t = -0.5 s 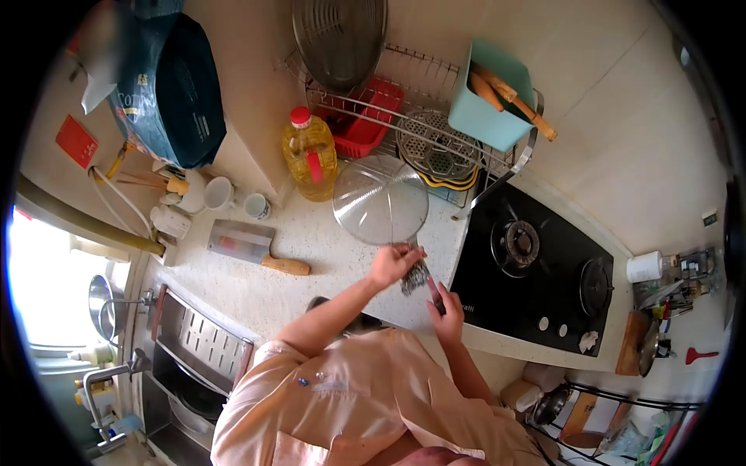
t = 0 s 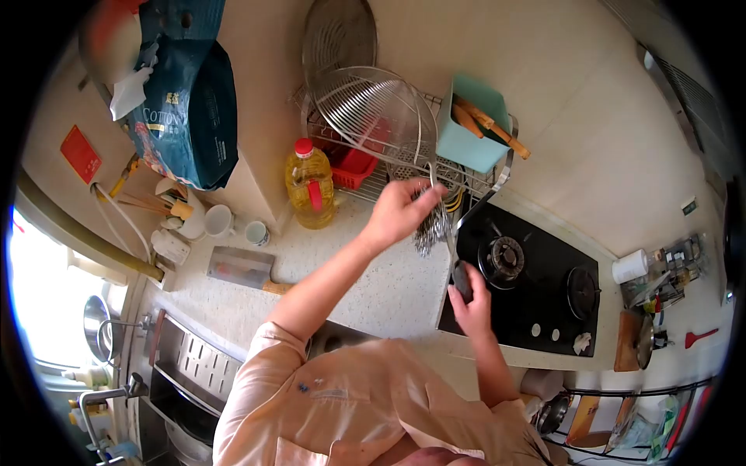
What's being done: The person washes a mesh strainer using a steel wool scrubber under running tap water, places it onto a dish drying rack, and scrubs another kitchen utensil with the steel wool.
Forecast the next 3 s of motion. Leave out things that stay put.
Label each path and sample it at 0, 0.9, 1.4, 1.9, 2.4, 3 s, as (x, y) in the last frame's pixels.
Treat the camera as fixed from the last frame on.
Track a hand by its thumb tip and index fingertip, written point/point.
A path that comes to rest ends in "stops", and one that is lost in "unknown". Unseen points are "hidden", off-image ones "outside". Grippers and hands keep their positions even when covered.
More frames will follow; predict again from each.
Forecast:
wire mesh strainer with black handle: (380, 118) (395, 31) (405, 91) (400, 99) (403, 107) (403, 107)
steel wool scrubber: (429, 232) (411, 195) (310, 300) (308, 322) (308, 347) (246, 405)
left hand: (439, 190)/(439, 196) (428, 160)/(418, 138) (307, 273)/(307, 270) (299, 297)/(299, 295) (293, 325)/(300, 330) (235, 403)/(239, 394)
right hand: (450, 288)/(464, 265) (530, 133)/(529, 114) (529, 135)/(522, 115) (529, 130)/(524, 105) (551, 115)/(549, 99) (290, 378)/(279, 371)

